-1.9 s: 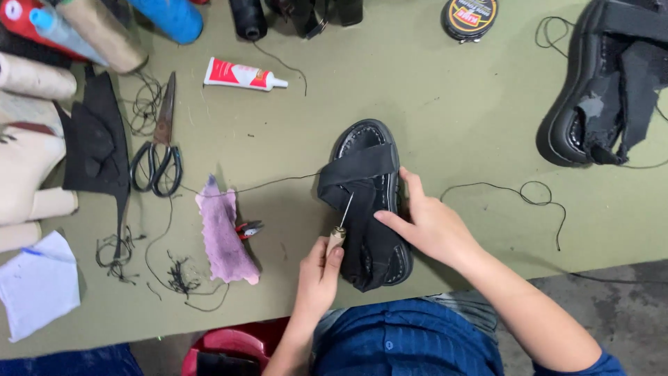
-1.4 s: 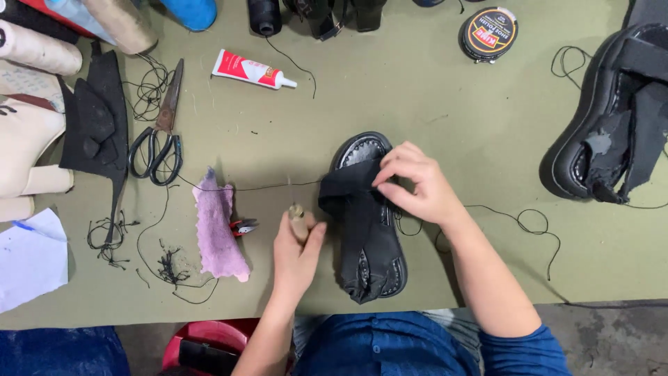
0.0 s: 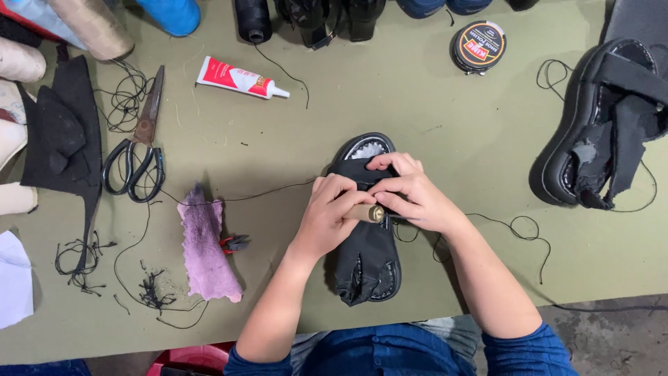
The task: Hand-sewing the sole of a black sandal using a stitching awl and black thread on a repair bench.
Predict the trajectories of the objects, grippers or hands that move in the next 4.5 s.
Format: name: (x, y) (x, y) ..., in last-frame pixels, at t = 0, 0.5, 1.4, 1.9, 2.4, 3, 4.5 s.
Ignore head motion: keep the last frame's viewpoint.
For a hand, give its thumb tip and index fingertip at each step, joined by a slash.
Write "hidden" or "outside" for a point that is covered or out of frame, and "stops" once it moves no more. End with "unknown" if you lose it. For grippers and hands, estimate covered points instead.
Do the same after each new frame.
wooden-handled stitching awl: (368, 213) (401, 217) (379, 214) (373, 218) (398, 223) outside (155, 293)
long black sewing thread: (266, 192) (266, 192) (266, 192) (266, 192) (266, 192) (261, 242) (334, 132)
left hand: (363, 200)/(371, 203) (355, 198)/(362, 201) (350, 198)/(358, 197) (348, 199)/(356, 199) (363, 209)/(376, 197) (52, 339)/(98, 291) (173, 256)/(182, 239)
right hand: (376, 196)/(370, 201) (388, 197)/(389, 201) (380, 200)/(377, 195) (379, 203)/(381, 199) (382, 205)/(383, 201) (397, 202)/(394, 206) (390, 201)/(390, 204)

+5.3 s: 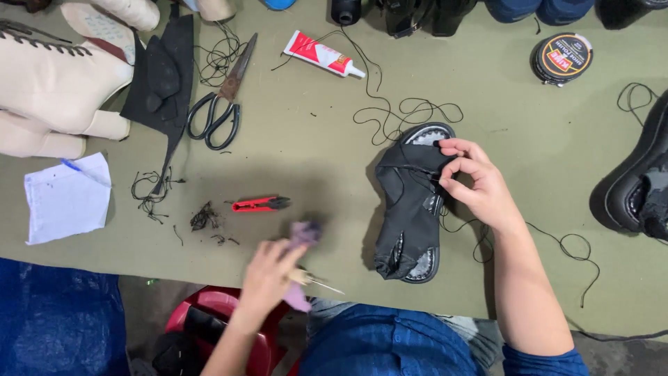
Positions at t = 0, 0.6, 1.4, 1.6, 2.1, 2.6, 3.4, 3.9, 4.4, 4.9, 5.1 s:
wooden-handled stitching awl: (301, 277) (159, 202) (328, 128) (369, 146) (369, 146) (356, 166) (310, 164) (281, 154) stops
purple cloth rag: (301, 261) (169, 186) (241, 132) stops
long black sewing thread: (395, 115) (395, 115) (395, 115) (395, 115) (395, 115) (395, 115) (456, 230) (456, 227) (460, 224) (458, 225) (464, 224)
left hand: (290, 270)/(304, 248) (153, 200)/(157, 175) (301, 151)/(281, 124) (343, 161)/(369, 127) (373, 159)/(373, 159) (334, 153)/(343, 151) (313, 180)/(309, 148) (377, 150)/(374, 147) (376, 149)/(404, 132) (416, 210)/(401, 218) (461, 247)/(447, 251)
right hand: (440, 183)/(442, 180) (441, 181)/(443, 183) (469, 164)/(462, 163) (482, 159)/(475, 155) (483, 164)/(467, 155) (480, 198)/(474, 188) (456, 224)/(459, 227) (453, 226)/(458, 227) (485, 219)/(480, 225) (486, 217)/(479, 222) (499, 218)/(490, 225)

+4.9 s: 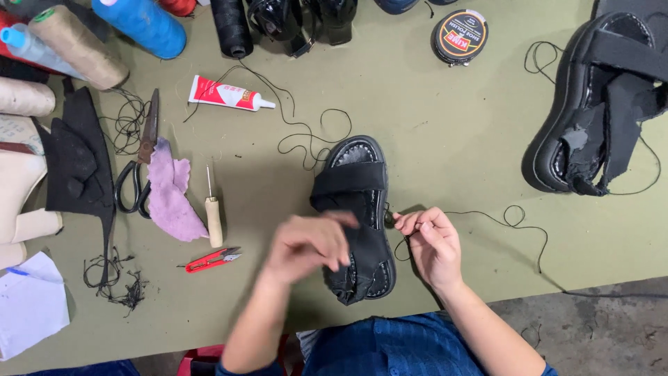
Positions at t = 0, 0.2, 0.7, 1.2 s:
long black sewing thread: (409, 228) (414, 226) (457, 234) (474, 246)
left hand: (337, 258)/(331, 263) (401, 269)/(392, 272) (402, 260)/(405, 269) (384, 252)/(388, 259)
right hand: (424, 224)/(420, 230) (434, 223)/(430, 231) (524, 242)/(522, 255) (573, 273)/(574, 286)

